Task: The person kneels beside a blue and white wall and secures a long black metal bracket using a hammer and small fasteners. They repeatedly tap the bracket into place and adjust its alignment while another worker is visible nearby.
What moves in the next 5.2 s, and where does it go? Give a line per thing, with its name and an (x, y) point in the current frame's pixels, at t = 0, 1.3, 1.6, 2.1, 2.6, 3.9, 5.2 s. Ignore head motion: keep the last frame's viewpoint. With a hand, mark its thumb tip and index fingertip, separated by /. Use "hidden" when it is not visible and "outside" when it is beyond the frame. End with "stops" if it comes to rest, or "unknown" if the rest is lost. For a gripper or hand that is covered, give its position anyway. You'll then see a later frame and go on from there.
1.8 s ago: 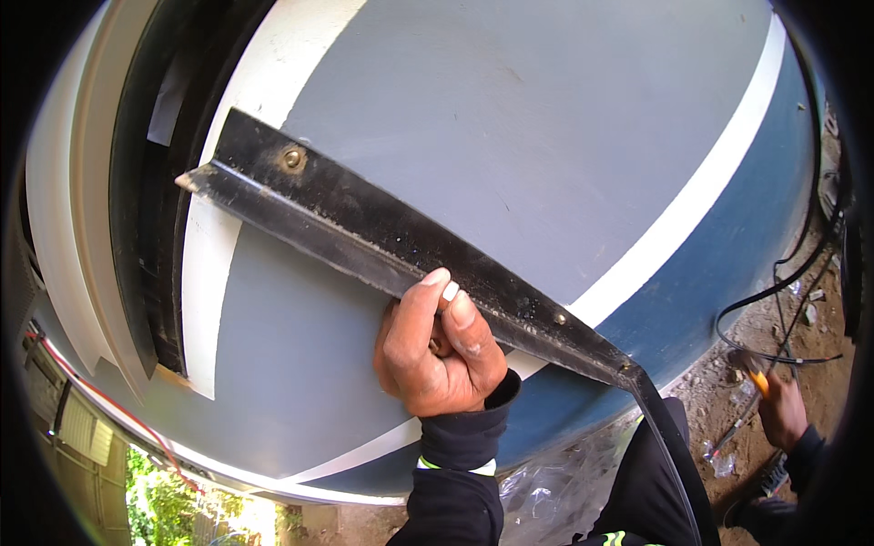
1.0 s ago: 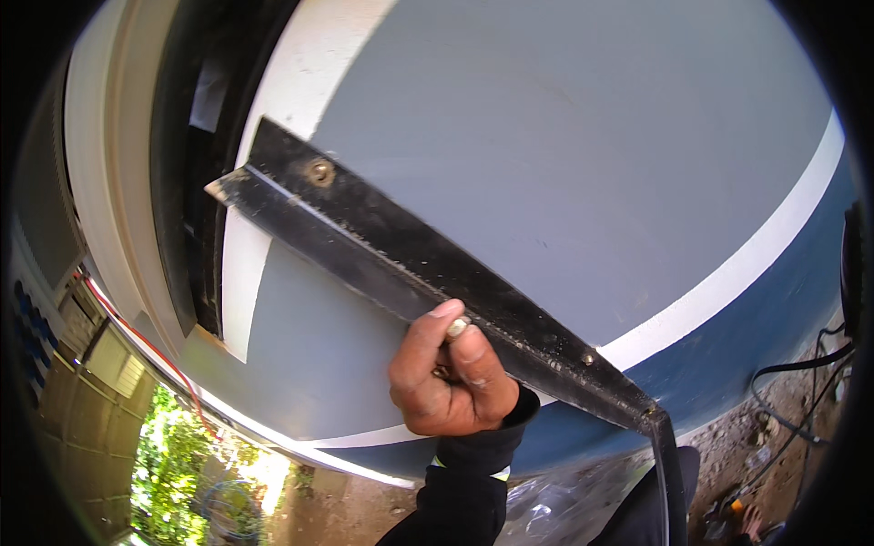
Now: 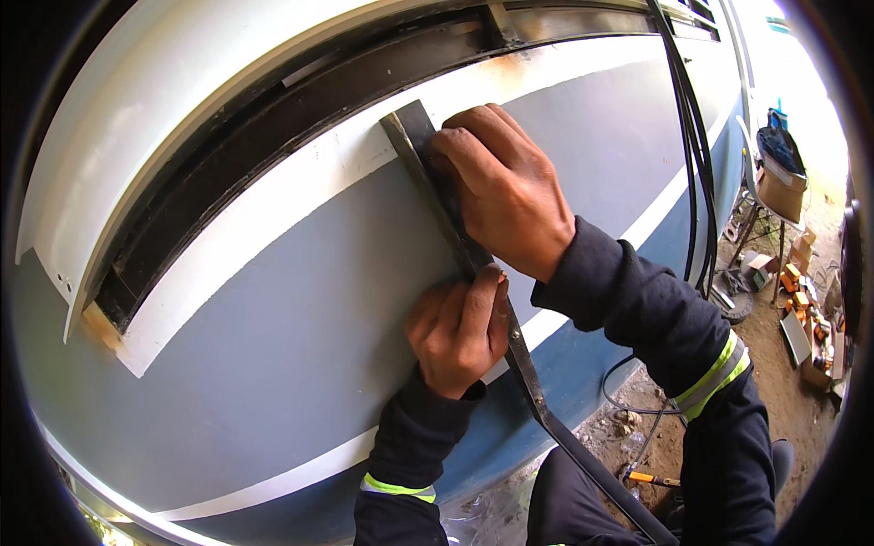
small metal nut: hidden (457, 173) (433, 153) hidden hidden hidden hidden
left hand: (491, 281)/(489, 267) (491, 289)/(449, 268) (490, 281)/(452, 261) (488, 282)/(453, 263) (490, 281)/(455, 264) (491, 282)/(451, 266) (447, 223)/(418, 272)
right hand: (453, 169)/(442, 150) (476, 184)/(473, 164) (445, 161)/(432, 140) (459, 155)/(436, 138) (434, 159)/(443, 144) (441, 156)/(436, 141) (470, 336)/(489, 321)

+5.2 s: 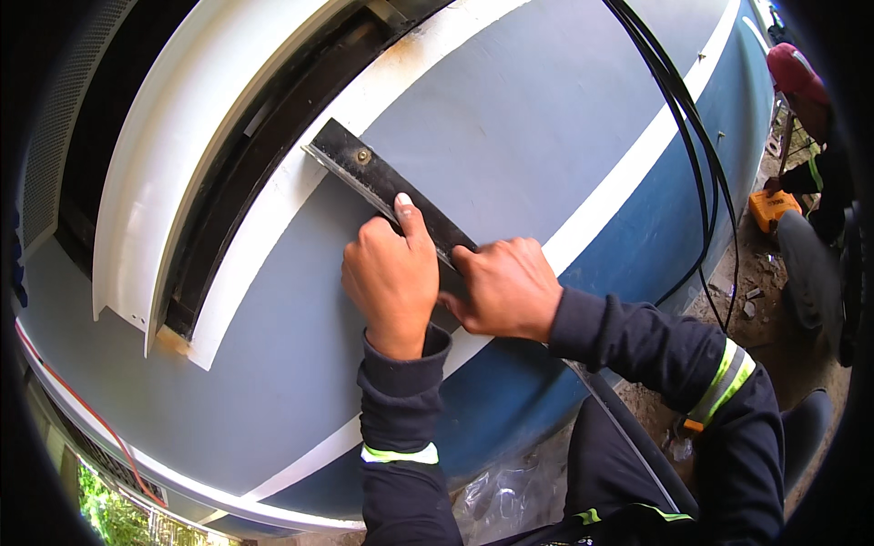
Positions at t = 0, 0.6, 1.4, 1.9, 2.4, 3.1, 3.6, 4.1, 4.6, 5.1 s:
left hand: (406, 199)/(399, 245) (402, 199)/(387, 244) (368, 181)/(369, 226) (368, 178)/(370, 220) (365, 179)/(371, 230) (354, 185)/(356, 243) (369, 186)/(379, 230) (375, 187)/(388, 224) (368, 198)/(355, 229) (344, 203)/(330, 223)
right hand: (459, 293)/(478, 276) (453, 271)/(467, 272) (453, 271)/(466, 269) (435, 266)/(460, 266) (443, 274)/(463, 271) (539, 278)/(518, 262) (439, 164)/(427, 161) (383, 148)/(368, 140) (378, 186)/(377, 173) (353, 192)/(357, 181)

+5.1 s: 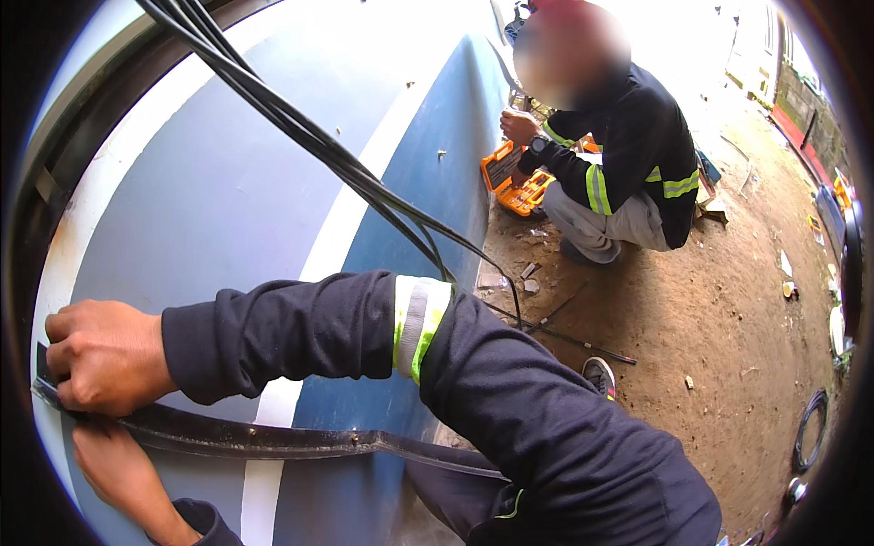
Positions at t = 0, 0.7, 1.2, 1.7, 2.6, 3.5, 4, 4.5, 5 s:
left hand: (92, 404)/(95, 426) (96, 411)/(97, 424) (95, 406)/(100, 429) (91, 398)/(98, 426) (104, 404)/(115, 432) (99, 390)/(127, 426) stops
right hand: (89, 400)/(86, 385) (81, 396)/(79, 370) (72, 385)/(78, 368) (83, 393)/(76, 374) (80, 387)/(79, 370) (90, 376)/(75, 367) (88, 369)/(83, 362) (91, 372)/(75, 369) (87, 366)/(81, 356)

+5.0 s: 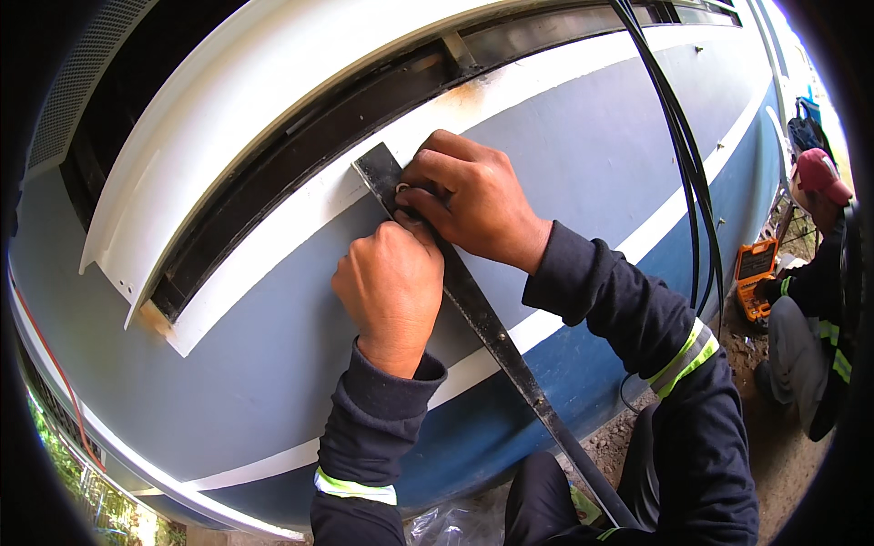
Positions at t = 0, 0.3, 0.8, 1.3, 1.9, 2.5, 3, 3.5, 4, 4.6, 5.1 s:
small metal nut: (402, 188) hidden hidden hidden hidden (514, 346) hidden hidden hidden hidden hidden
left hand: (402, 220)/(399, 259) (404, 219)/(401, 259) (401, 217)/(398, 264) (404, 201)/(371, 251) (528, 502)/(534, 507) (546, 480)/(547, 486) (535, 505)/(530, 509) (540, 510)/(533, 514) (541, 515)/(528, 521) stops
right hand: (409, 195)/(413, 184) (406, 199)/(407, 185) (551, 355)/(554, 352) (601, 440)/(599, 446) (562, 416)/(556, 422) (523, 346)/(521, 336) (513, 351)/(503, 334) (510, 349)/(505, 332) (507, 343)/(503, 332) (513, 348)/(504, 331) (514, 347)/(507, 332)

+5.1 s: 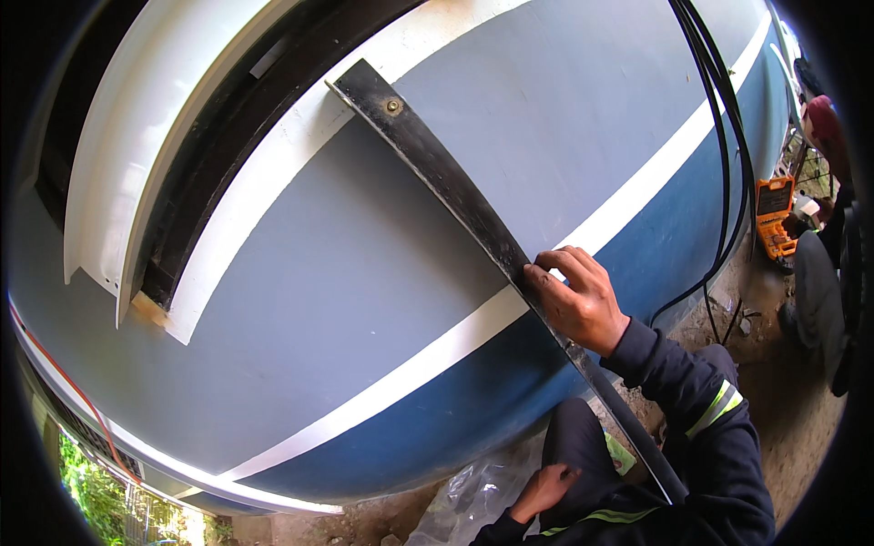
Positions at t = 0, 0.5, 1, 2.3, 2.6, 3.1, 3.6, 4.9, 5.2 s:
left hand: (581, 470)/(564, 480) (474, 418)/(477, 423) (434, 403)/(436, 401) (433, 393)/(434, 394) (419, 378)/(421, 380) (416, 379)/(418, 380) (415, 378)/(416, 380) (417, 382)/(418, 389) (416, 387)/(414, 393)
right hand: (541, 285)/(533, 268) (538, 276)/(542, 269) (569, 281)/(567, 281) (545, 305)/(540, 295) (526, 281)/(531, 269) (519, 275)/(532, 266) (524, 276)/(528, 269) (522, 285)/(537, 289) (531, 300)/(525, 287)

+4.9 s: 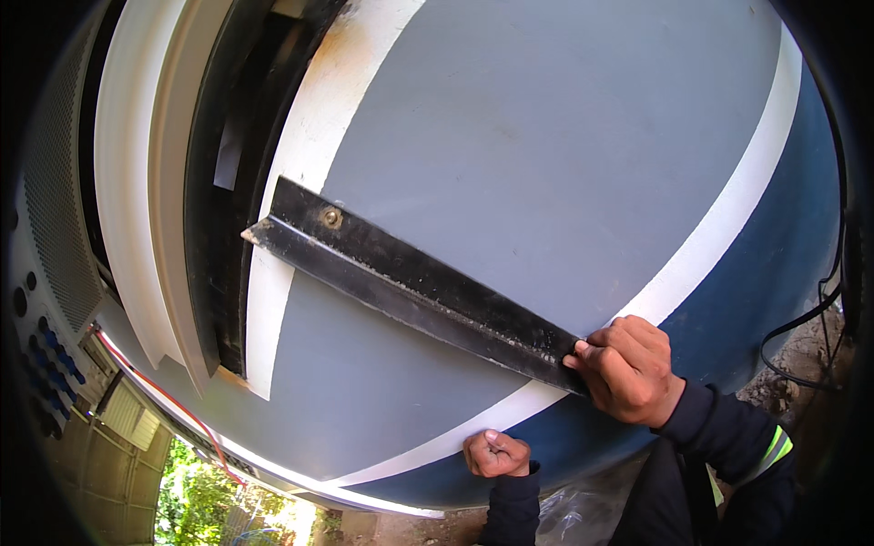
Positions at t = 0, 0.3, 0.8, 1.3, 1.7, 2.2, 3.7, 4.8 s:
handful of brass nuts and washers: (493, 449) hidden hidden hidden hidden hidden hidden (634, 502)
left hand: (486, 431)/(490, 435) (484, 435)/(486, 437) (482, 438)/(487, 445) (490, 424)/(495, 431) (483, 415)/(494, 418) (334, 328)/(342, 327) (299, 230)/(339, 273) (594, 459)/(658, 465)
right hand: (580, 352)/(596, 358) (591, 369)/(579, 358) (582, 372)/(584, 368) (577, 357)/(579, 342) (395, 286)/(411, 232) (392, 260)/(434, 264) (395, 279)/(440, 266) (651, 512)/(648, 489)

